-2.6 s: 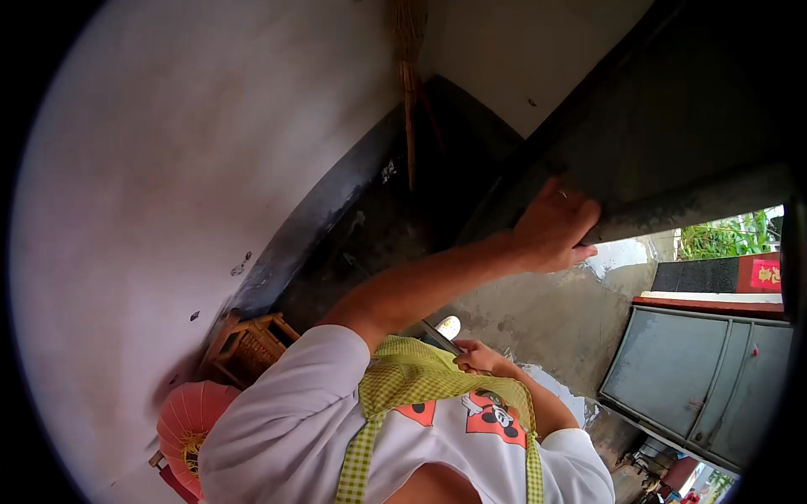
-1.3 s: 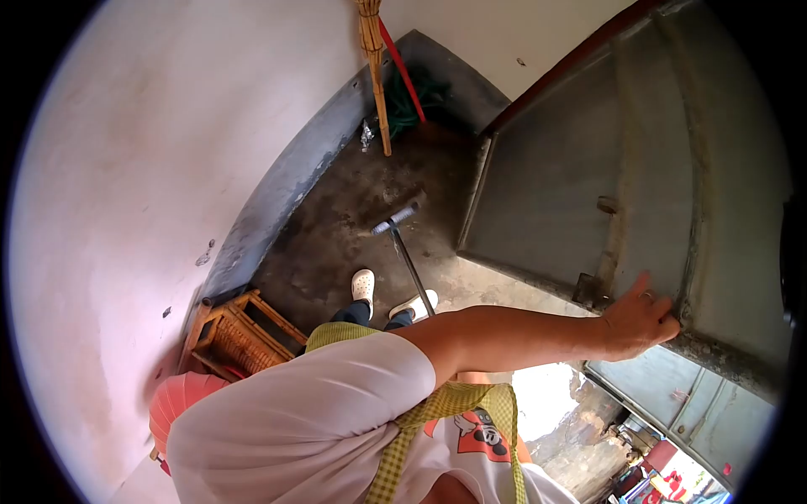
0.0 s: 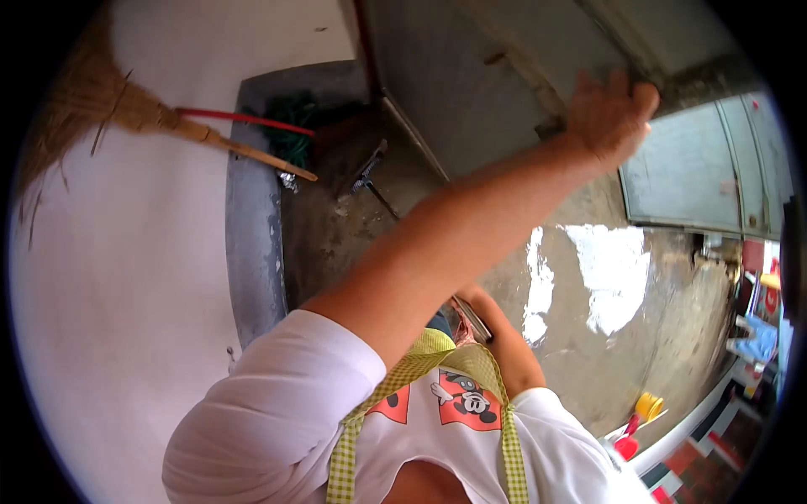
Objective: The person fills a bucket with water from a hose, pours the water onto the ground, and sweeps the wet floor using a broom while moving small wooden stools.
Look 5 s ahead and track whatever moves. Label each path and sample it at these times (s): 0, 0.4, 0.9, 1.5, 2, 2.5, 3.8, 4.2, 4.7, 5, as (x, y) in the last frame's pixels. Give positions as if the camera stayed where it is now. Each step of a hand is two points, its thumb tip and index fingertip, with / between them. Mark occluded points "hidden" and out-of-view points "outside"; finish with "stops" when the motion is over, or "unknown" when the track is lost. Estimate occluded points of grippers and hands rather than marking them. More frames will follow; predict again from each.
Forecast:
gray metal gate door: (517, 69) (460, 47) (490, 32) stops
metal-handled floor broom: (396, 217) (466, 298) (378, 271) (491, 250) (446, 237) (567, 276) (535, 177) (384, 216) (531, 215) (453, 249)
left hand: (646, 128)/(638, 101) (642, 109)/(641, 75) (377, 271)/(372, 270) (487, 266)/(475, 261) (431, 236)/(420, 235) (548, 280)/(540, 277) (534, 208)/(523, 206) (378, 236)/(369, 243) (531, 234)/(522, 235) (444, 252)/(433, 252)
right hand: (443, 290)/(442, 291) (492, 367)/(489, 356) (434, 293)/(430, 295) (494, 336)/(510, 360) (505, 279)/(510, 303) (631, 389)/(619, 402) (657, 233)/(651, 258) (466, 217)/(480, 227) (638, 299)/(639, 322) (552, 301)/(555, 317)

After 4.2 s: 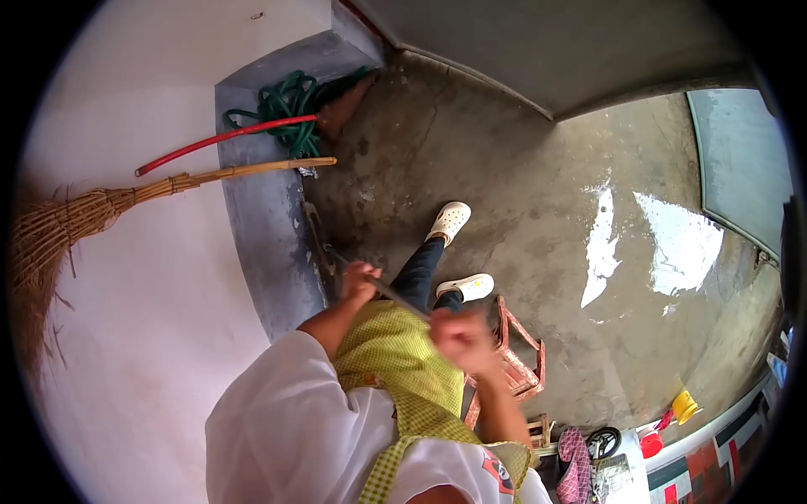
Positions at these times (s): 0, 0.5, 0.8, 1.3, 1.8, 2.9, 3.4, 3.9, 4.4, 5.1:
metal-handled floor broom: (371, 280) (556, 326) (449, 337) (611, 378) (369, 356) (328, 298) (370, 347) (464, 367) (397, 273) (447, 336)
left hand: (385, 270)/(375, 277) (567, 307)/(554, 305) (456, 304)/(442, 305) (604, 337)/(593, 329) (384, 327)/(378, 331) (368, 275)/(363, 276) (404, 335)/(401, 333) (504, 343)/(493, 336) (411, 242)/(399, 243) (452, 307)/(440, 307)
right hand: (449, 341)/(469, 351) outside (543, 437)/(544, 446) outside (441, 433)/(454, 443) (365, 397)/(375, 414) (457, 500)/(457, 502) outside (458, 381)/(469, 402) (537, 446)/(534, 456)

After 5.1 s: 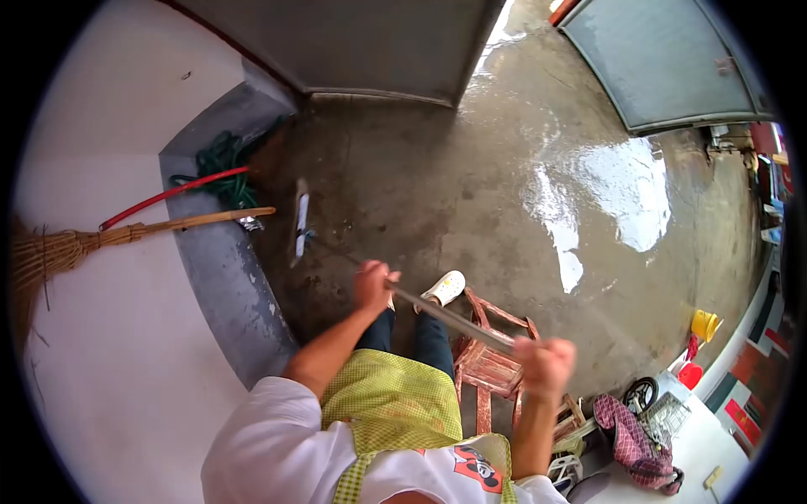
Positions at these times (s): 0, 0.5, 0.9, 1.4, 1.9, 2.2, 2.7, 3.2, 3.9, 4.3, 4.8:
metal-handled floor broom: (388, 285) (580, 251) (490, 237) (316, 138) (308, 124) (458, 114) (359, 265) (365, 309) (362, 332) (579, 326) (519, 346)
left hand: (397, 276)/(385, 280) (575, 257)/(563, 252) (495, 233)/(482, 237) (357, 156)/(344, 165) (350, 147)/(340, 151) (508, 169)/(494, 170) (383, 256)/(372, 263) (387, 306)/(382, 303) (379, 325)/(367, 322) (567, 331)/(569, 319) (485, 207)/(485, 189)
right hand: (539, 356)/(545, 374) (605, 398)/(619, 418) (670, 351)/(663, 371) (397, 66)/(414, 86) (411, 104)/(415, 119) (574, 54)/(557, 78) (517, 331)/(510, 313) (434, 380)/(428, 363) (423, 401)/(425, 402) (535, 427)/(537, 414) (474, 474)/(473, 466)

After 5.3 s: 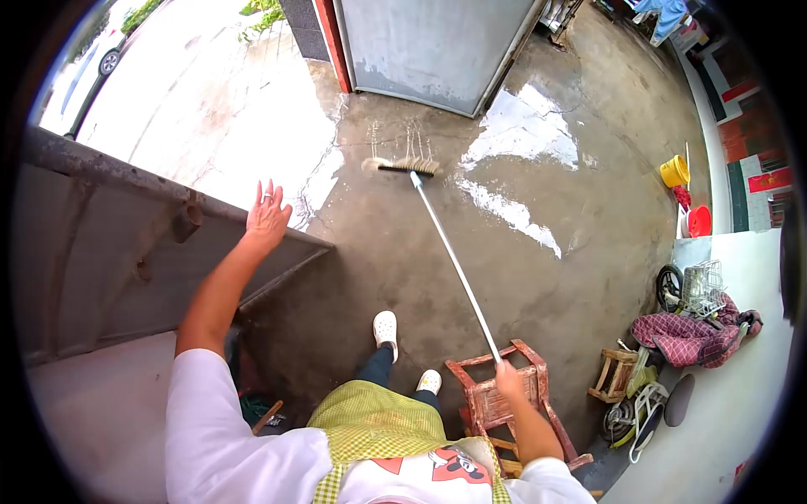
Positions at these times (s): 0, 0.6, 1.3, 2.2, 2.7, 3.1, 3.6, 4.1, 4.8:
gray metal gate door: (132, 252) (136, 252) outside outside outside outside hidden hidden hidden
metal-handled floor broom: (459, 271) (383, 199) (457, 258) outside outside outside (412, 406) (462, 389) (525, 374)
small worn red wooden chair: (504, 409) (504, 409) (504, 409) (504, 409) (504, 409) (504, 409) (504, 409) (519, 420) (528, 444)
left hand: (282, 220)/(282, 213) (282, 247)/(277, 233) (377, 391)/(372, 388) (336, 501)/(343, 502) outside outside (408, 414)/(409, 406) (460, 395)/(461, 390) (521, 382)/(519, 376)
right hand: (499, 363)/(498, 366) (436, 256)/(442, 264) (489, 280)/(496, 285) outside outside outside outside (506, 493)/(514, 499) outside

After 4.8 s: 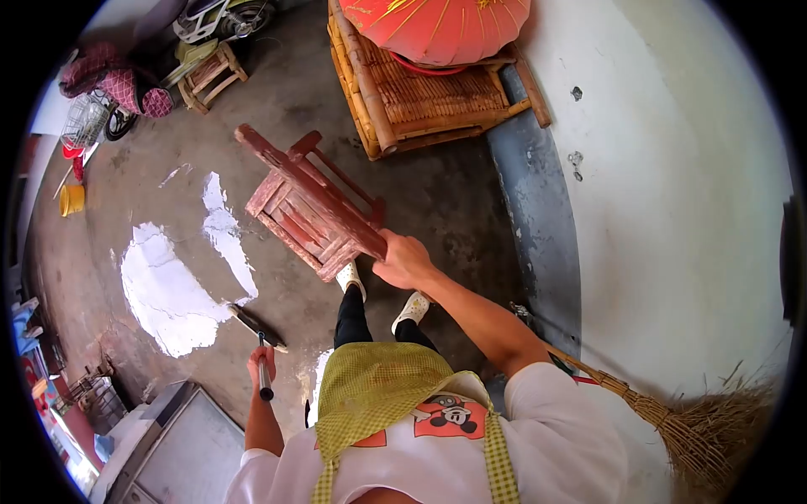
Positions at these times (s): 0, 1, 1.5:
metal-handled floor broom: (262, 359) (131, 261) (221, 132)
small worn red wooden chair: (313, 204) (377, 200) (285, 152)
left hand: (269, 348)/(268, 356) (137, 257)/(136, 262) (298, 157)/(303, 158)
right hand: (383, 263)/(381, 240) (486, 215)/(503, 205) unknown

